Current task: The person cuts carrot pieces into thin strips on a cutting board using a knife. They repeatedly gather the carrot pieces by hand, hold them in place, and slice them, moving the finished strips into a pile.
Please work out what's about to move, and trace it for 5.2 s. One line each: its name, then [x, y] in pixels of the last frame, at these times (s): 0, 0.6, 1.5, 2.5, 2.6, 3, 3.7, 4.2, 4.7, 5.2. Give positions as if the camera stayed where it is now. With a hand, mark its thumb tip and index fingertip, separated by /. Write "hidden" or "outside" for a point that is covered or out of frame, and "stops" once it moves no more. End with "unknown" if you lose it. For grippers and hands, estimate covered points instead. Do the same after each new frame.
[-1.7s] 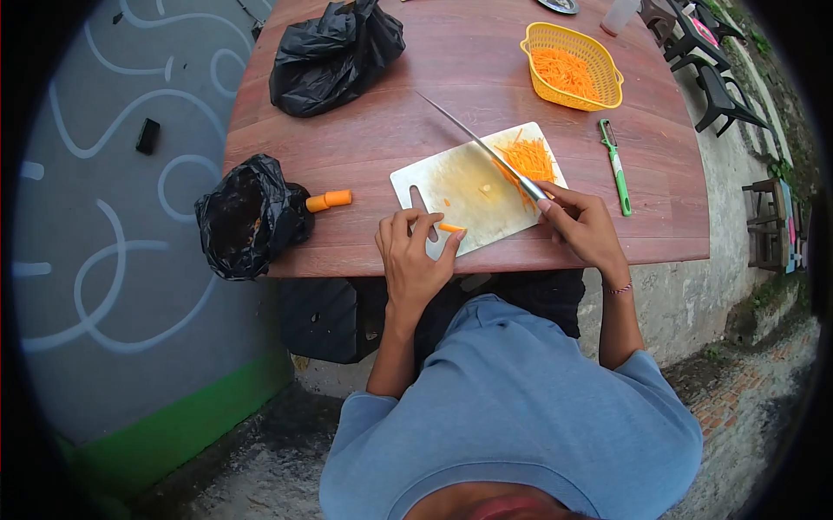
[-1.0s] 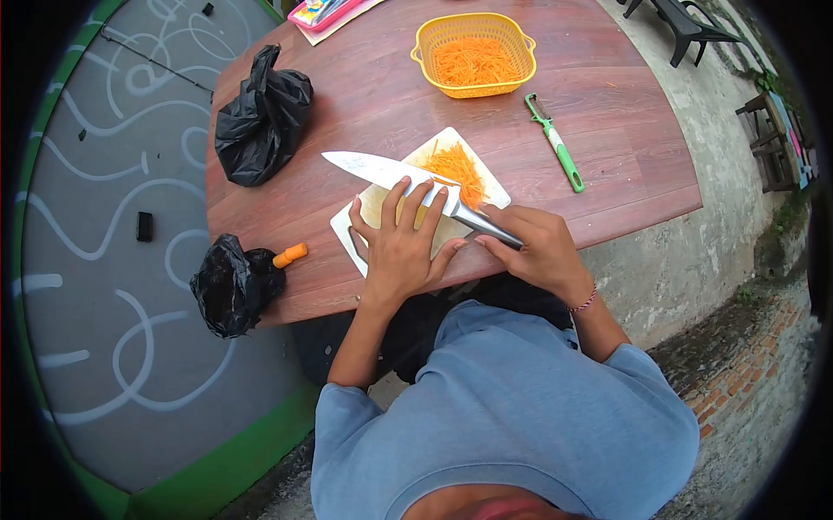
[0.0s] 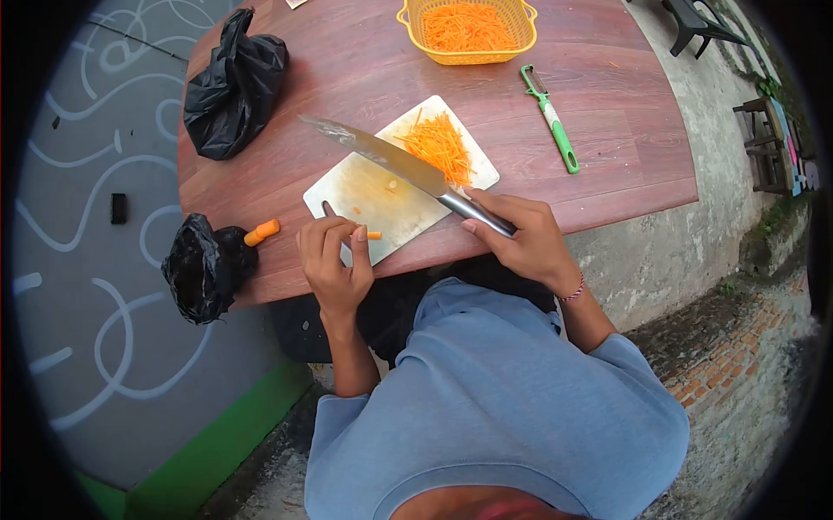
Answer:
large steel kitchen knife: [416, 173] [411, 176] [412, 159] [436, 150] [445, 142] [475, 139] [404, 186] [388, 198] [390, 200] [379, 190]
small stack of carrot slices: [370, 235] [366, 234] [378, 202] [388, 196] [387, 200] stops
left hand: [366, 231]/[355, 227] [378, 240]/[350, 238] [402, 213]/[381, 186] [391, 197]/[382, 176] [403, 204]/[393, 174] [425, 190]/[403, 149] [389, 210]/[377, 197] [386, 212]/[381, 202] stops
right hand: [467, 226]/[465, 188] [449, 207]/[438, 192] [455, 212]/[450, 183] [479, 202]/[470, 176] [488, 185]/[467, 172] [520, 185]/[491, 167] [453, 241]/[436, 199] [441, 244]/[415, 206] [441, 250]/[416, 211] [425, 237]/[401, 196]

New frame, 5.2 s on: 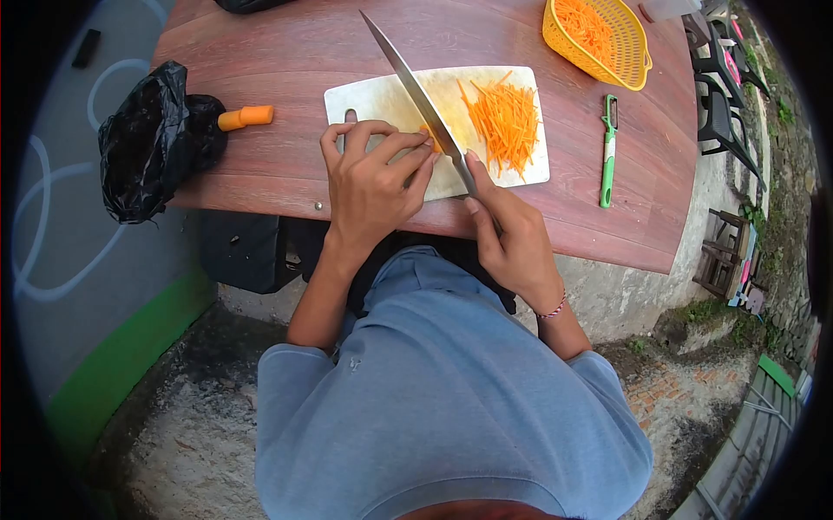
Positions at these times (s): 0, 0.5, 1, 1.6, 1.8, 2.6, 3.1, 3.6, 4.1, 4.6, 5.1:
large steel kitchen knife: [441, 131] [462, 121] [453, 137] [427, 108] [422, 100] [449, 134] [441, 135] [428, 108] [468, 135] [456, 150] [434, 125]
right hand: [468, 207]/[467, 152] [490, 198]/[491, 150] [483, 217]/[482, 165] [460, 203]/[457, 145] [457, 187]/[453, 131] [482, 220]/[479, 168] [473, 231]/[469, 179] [452, 199]/[450, 145] [491, 221]/[492, 166] [481, 233]/[480, 179] [461, 214]/[454, 159]

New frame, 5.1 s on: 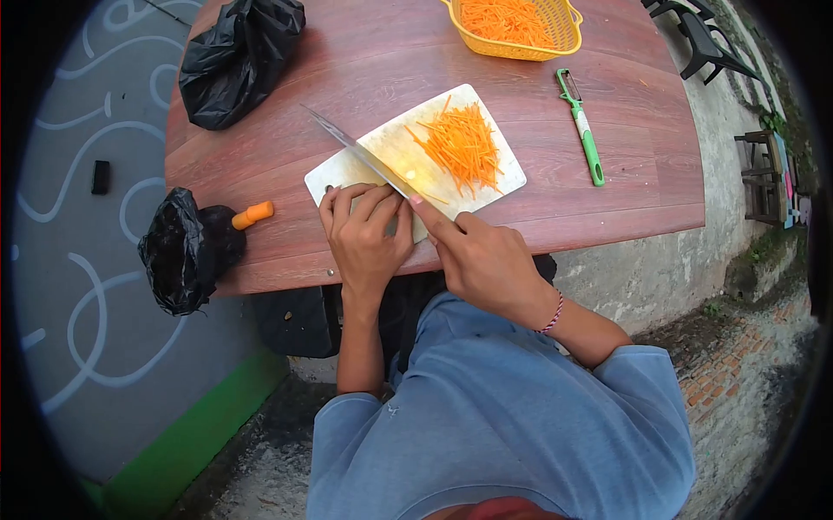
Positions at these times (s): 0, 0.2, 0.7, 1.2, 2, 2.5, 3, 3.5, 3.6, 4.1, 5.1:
large steel kitchen knife: [389, 177] [382, 173] [397, 170] [400, 182] [391, 167] [395, 179] [402, 186] [400, 162] [407, 165] [402, 182] [404, 165]
right hand: [443, 245]/[416, 199] [430, 233]/[403, 190] [452, 235]/[432, 188] [457, 246]/[436, 202] [438, 218]/[417, 175] [448, 238]/[427, 194] [457, 252]/[434, 207] [447, 211]/[433, 175] [452, 213]/[438, 174] [454, 240]/[434, 196] [449, 217]/[434, 176]

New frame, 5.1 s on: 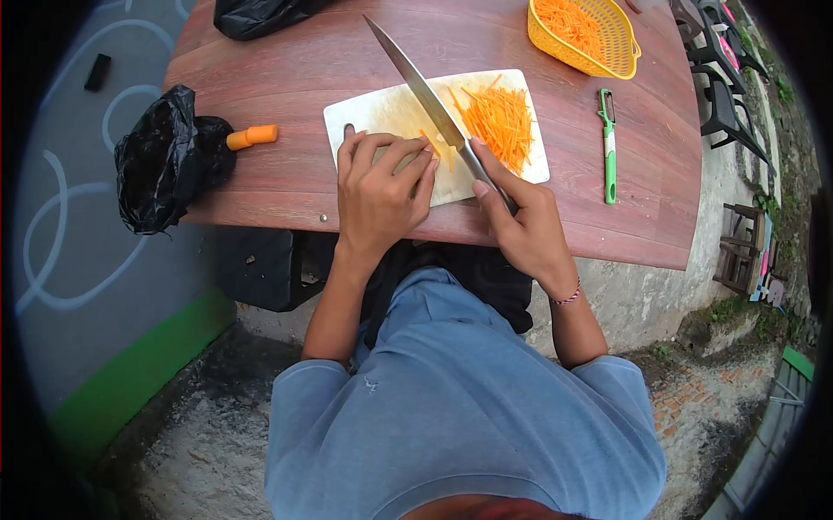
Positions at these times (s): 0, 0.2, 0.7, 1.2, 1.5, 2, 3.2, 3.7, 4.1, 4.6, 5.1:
large steel kitchen knife: [445, 125] [438, 137] [437, 141] [426, 131] [421, 118] [441, 131] [497, 149] [496, 145] [509, 144] [437, 180] [478, 147]
left hand: [429, 167]/[428, 155] [429, 166]/[428, 155] [428, 168]/[428, 154] [429, 167]/[428, 155] [429, 167]/[428, 155] [427, 165]/[427, 155] [523, 194]/[513, 136] [538, 195]/[521, 125] [421, 122]/[401, 56] [258, 158]/[255, 123] [261, 150]/[264, 123]
right hand: [476, 190]/[471, 145] [474, 206]/[468, 158] [469, 213]/[463, 163] [457, 201]/[447, 150] [459, 177]/[446, 131] [477, 198]/[470, 149] [533, 231]/[541, 190] [542, 227]/[552, 190] [548, 227]/[560, 180] [491, 244]/[485, 201] [507, 221]/[507, 182]

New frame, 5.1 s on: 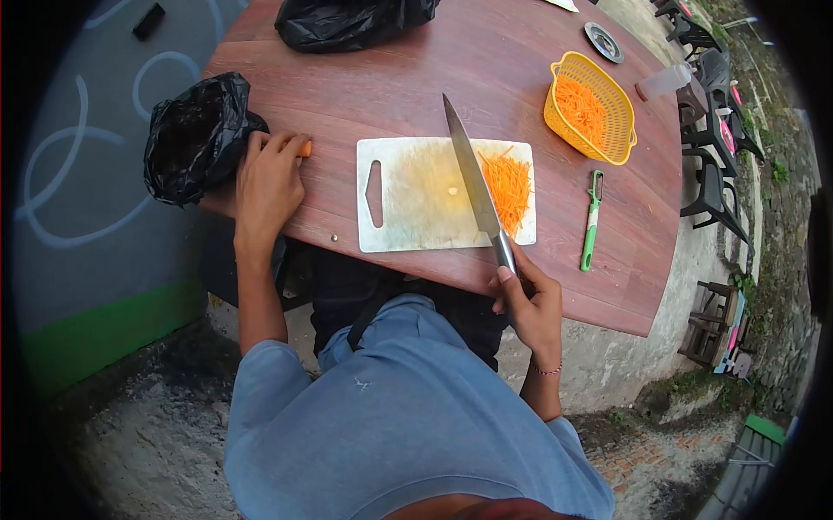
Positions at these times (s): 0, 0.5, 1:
large steel kitchen knife: [483, 205] [471, 192] [465, 197]
peeled carrot chunk: [301, 147] [414, 183] [425, 194]
left hand: [294, 161]/[303, 137] [410, 195]/[408, 168] [426, 207]/[423, 184]

